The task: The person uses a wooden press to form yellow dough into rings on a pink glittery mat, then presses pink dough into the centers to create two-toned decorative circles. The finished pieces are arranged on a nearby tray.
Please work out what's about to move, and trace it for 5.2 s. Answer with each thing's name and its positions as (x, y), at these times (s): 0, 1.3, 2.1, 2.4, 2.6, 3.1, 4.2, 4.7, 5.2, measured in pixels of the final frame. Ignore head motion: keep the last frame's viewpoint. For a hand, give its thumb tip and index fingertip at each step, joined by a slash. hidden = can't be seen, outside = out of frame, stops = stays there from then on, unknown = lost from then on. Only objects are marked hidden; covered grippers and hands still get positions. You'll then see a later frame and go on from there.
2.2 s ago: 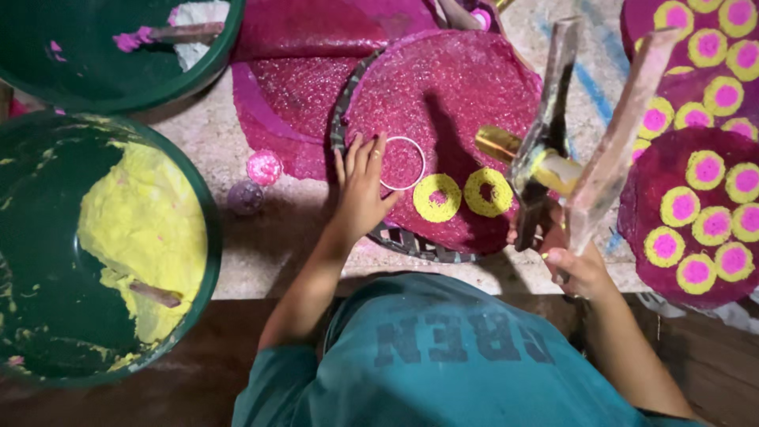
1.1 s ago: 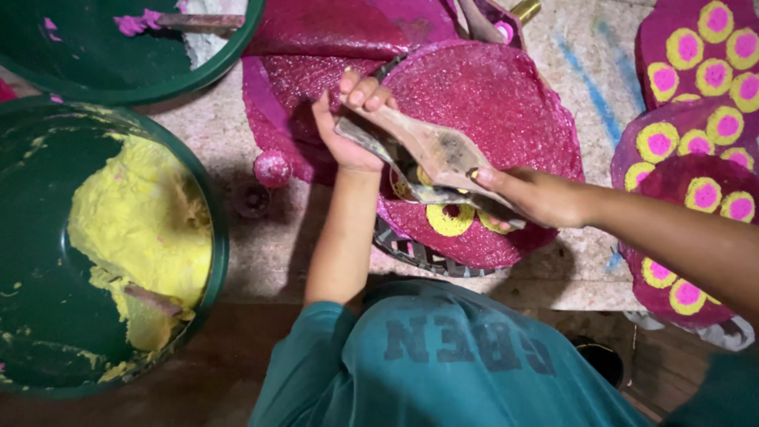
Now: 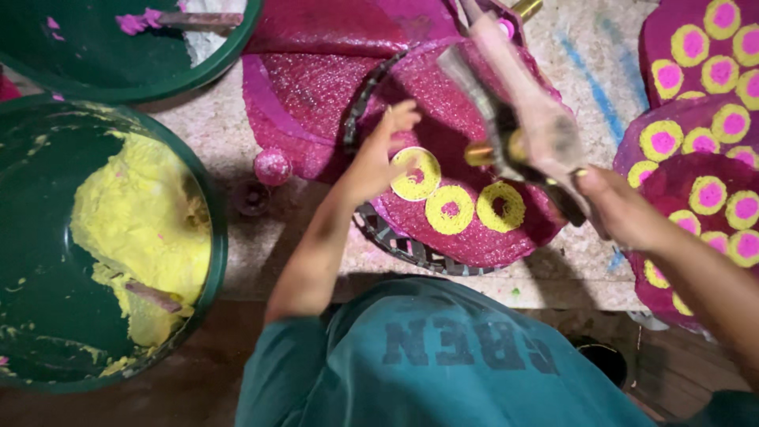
wooden dough press with brass nozzle: (530, 142) (526, 144) (445, 104) (426, 92) (421, 105) (481, 53) (471, 277) (294, 403) (5, 370)
thin white guide ring: (414, 173) (417, 127) (433, 87) stops
wooden spatula with yellow dough: (152, 297) (152, 297) (152, 297) (152, 297) (152, 297) (152, 297) (152, 297) (152, 297) (128, 297)
left hand: (419, 159)/(410, 104) (435, 104)/(413, 54) (341, 32)/(361, 57) (314, 9)/(340, 38) (316, 29)/(339, 54) (404, 67)/(388, 51) (471, 287)/(499, 252) (270, 374)/(285, 346) (29, 391)/(49, 355)
right hand: (582, 166)/(562, 197) (578, 180)/(521, 199) (481, 115)/(487, 136) (458, 105)/(466, 124) (458, 114)/(467, 147) (513, 83)/(513, 100) (524, 305)/(555, 256) (342, 411)/(368, 366) outside

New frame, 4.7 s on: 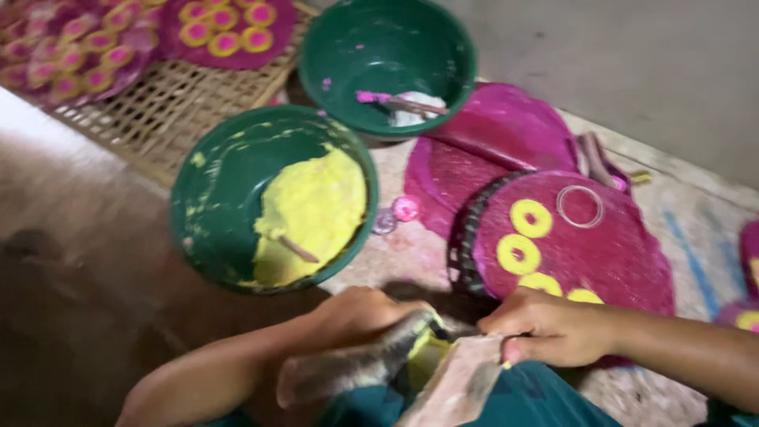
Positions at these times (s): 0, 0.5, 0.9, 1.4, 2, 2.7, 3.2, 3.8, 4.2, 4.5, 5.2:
wooden dough press with brass nozzle: (427, 362) (237, 238) (168, 226) (164, 229) (241, 213) (273, 206) (240, 203) (233, 201) (213, 187) (195, 185) (197, 173)
wooden spatula with yellow dough: (298, 249) (287, 241) (279, 236) (270, 229) (322, 184) (305, 188) (293, 190) (280, 188) (272, 186) (299, 200) (308, 246)
left hand: (404, 337)/(416, 326) (242, 258)/(260, 244) (193, 219)/(178, 208) (190, 217)/(167, 205) (259, 221)/(243, 185) (294, 223)/(279, 172) (259, 217)/(235, 165) (251, 202)/(230, 157) (232, 181)/(210, 158) (230, 183)/(206, 155) (209, 194)/(205, 175)
right hand: (509, 357)/(510, 356) (305, 134)/(283, 114) (282, 232)/(281, 227) (283, 232)/(269, 236) (349, 185)/(329, 177) (292, 212)/(291, 204) (331, 190)/(308, 181) (273, 207)/(262, 190) (299, 208)/(270, 176) (311, 216)/(298, 198) (302, 215)/(291, 185)

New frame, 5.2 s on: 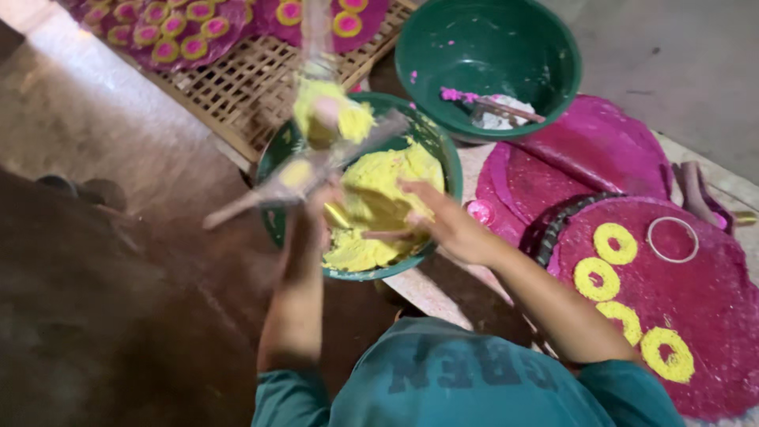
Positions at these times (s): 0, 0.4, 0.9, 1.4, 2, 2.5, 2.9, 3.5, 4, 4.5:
wooden dough press with brass nozzle: (308, 160) (576, 290) (689, 363) outside outside outside (683, 330) (673, 267) (678, 251) (689, 257)
thin white guide ring: (672, 240) (672, 240) (672, 240) (672, 240) (672, 240) (603, 277) (624, 281) stops
round pink glittery mat: (658, 297) (658, 297) (658, 297) (626, 293) (675, 302) (688, 295) stops
round black lattice tray: (549, 240) (549, 240) (549, 240) (562, 343) (612, 384) (625, 395) stops
left hand: (318, 184)/(314, 163) (523, 318)/(537, 291) (688, 393)/(701, 381) (614, 204)/(613, 204) (583, 303)/(584, 269) (603, 307)/(610, 292) (626, 217)/(675, 220) (600, 177)/(620, 185) (620, 164)/(634, 176) (617, 183)/(642, 187)
right hand: (410, 215)/(399, 182) (740, 293)/(713, 204) (739, 416)/outside outside outside outside/(751, 376) (737, 379)/(660, 384) (717, 300)/(688, 337) (715, 288)/(690, 303) (727, 292)/(716, 316)

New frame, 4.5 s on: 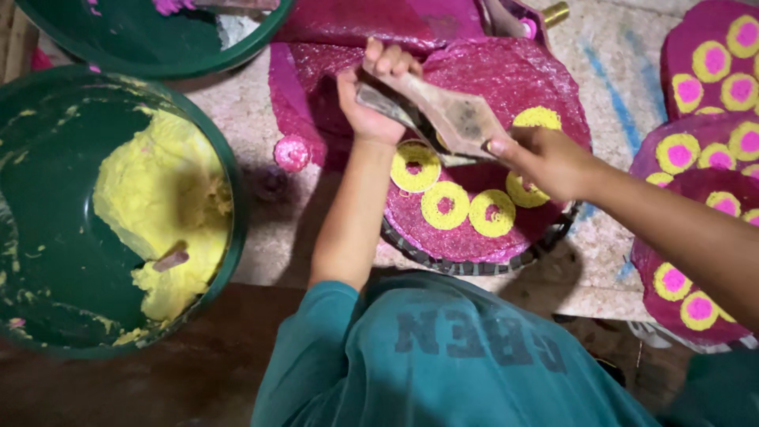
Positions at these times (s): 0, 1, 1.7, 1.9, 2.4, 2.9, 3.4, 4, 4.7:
wooden dough press with brass nozzle: (453, 122) (576, 147) (621, 162) (632, 166) (661, 195) (556, 169) (520, 140) (505, 126) (657, 164)
thin white guide ring: (415, 166) (415, 166) (432, 164) (438, 159) (493, 150) (511, 162) (511, 162) (511, 162) (502, 160)
left hand: (352, 70)/(375, 64) (408, 194)/(403, 190) (426, 193)/(428, 125) (427, 190)/(429, 122) (481, 181)/(496, 113) (480, 52)/(526, 71) (436, 61)/(456, 82) (427, 46)/(443, 69) (476, 188)/(511, 128)
right hand: (494, 144)/(504, 163) (613, 205)/(545, 176) (646, 221)/(585, 189) (655, 227)/(594, 190) (682, 259)/(618, 216) (587, 186)/(559, 223) (560, 154)/(552, 186) (540, 150)/(537, 167) (698, 211)/(629, 211)

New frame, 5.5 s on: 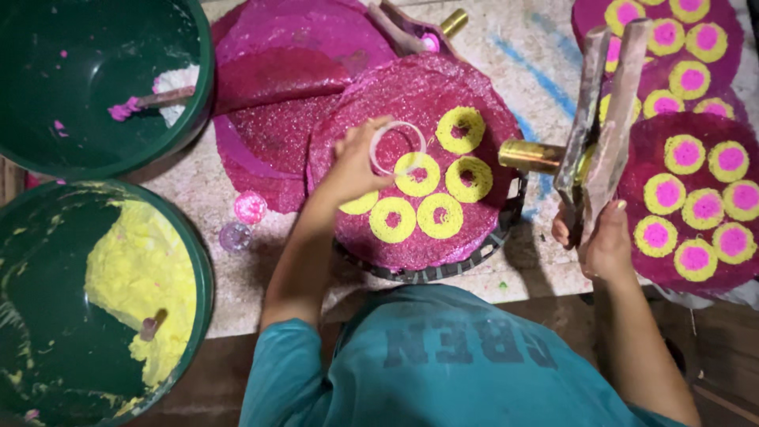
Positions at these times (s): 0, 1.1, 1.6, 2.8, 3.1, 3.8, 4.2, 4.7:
wooden dough press with brass nozzle: (587, 166) (260, 424) outside outside (28, 379) (3, 405) outside outside
thin white guide ring: (397, 148) (343, 144) stops
wooden spatula with yellow dough: (149, 327) (149, 327) (149, 327) (133, 324) (105, 342) (35, 388) (6, 388) (75, 368)
left hand: (397, 188)/(387, 127) (230, 414)/(238, 398) outside/(39, 420) outside (84, 371)/(1, 355) (26, 397)/outside (10, 390)/outside outside
right hand: (624, 201)/(566, 202) outside/(315, 403) outside (109, 334)/(93, 342) (43, 388)/(35, 376) (28, 400)/outside outside (77, 378)/(34, 382)

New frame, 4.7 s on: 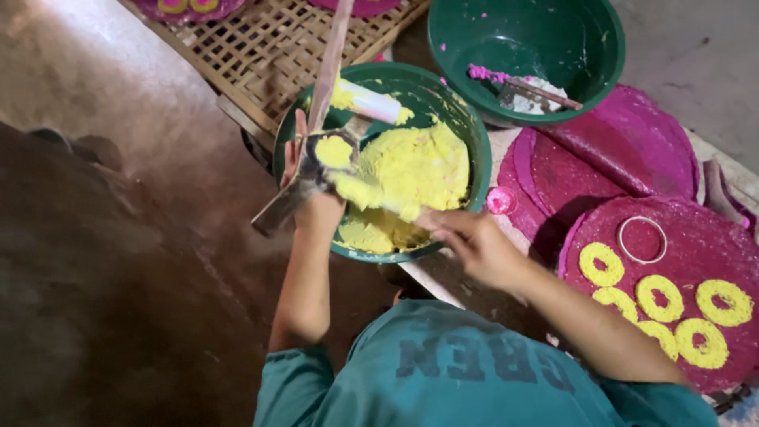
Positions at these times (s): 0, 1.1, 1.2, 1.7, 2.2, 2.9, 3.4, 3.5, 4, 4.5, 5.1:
wooden dough press with brass nozzle: (330, 148) (711, 315) (757, 336) outside (752, 372) outside outside outside (738, 356) (718, 297) (706, 276)
thin white guide ring: (642, 240) (642, 240) (642, 240) (642, 240) (642, 240) (642, 240) (672, 293) (676, 295) outside stops
round pink glittery mat: (664, 291) (664, 291) (664, 291) (664, 291) (664, 291) (700, 297) (737, 303) stops
round black lattice tray: (621, 383) (621, 383) (621, 383) (621, 383) (621, 383) (611, 386) (662, 420) stops
wooden spatula with yellow dough: (397, 209) (424, 230) stops
left hand: (353, 158)/(336, 129) (614, 323)/(625, 284) (652, 340)/(668, 298) (752, 404)/(734, 371) (726, 401)/(738, 378) (596, 254)/(586, 245) (617, 307)/(634, 297) (618, 312)/(633, 304) (700, 225)/outside (657, 185)/(672, 199) (658, 172)/(668, 188)
right hand: (441, 226)/(423, 203) outside outside outside outside outside outside outside outside/(684, 412) (757, 333)/(714, 365) (739, 318)/(707, 325)

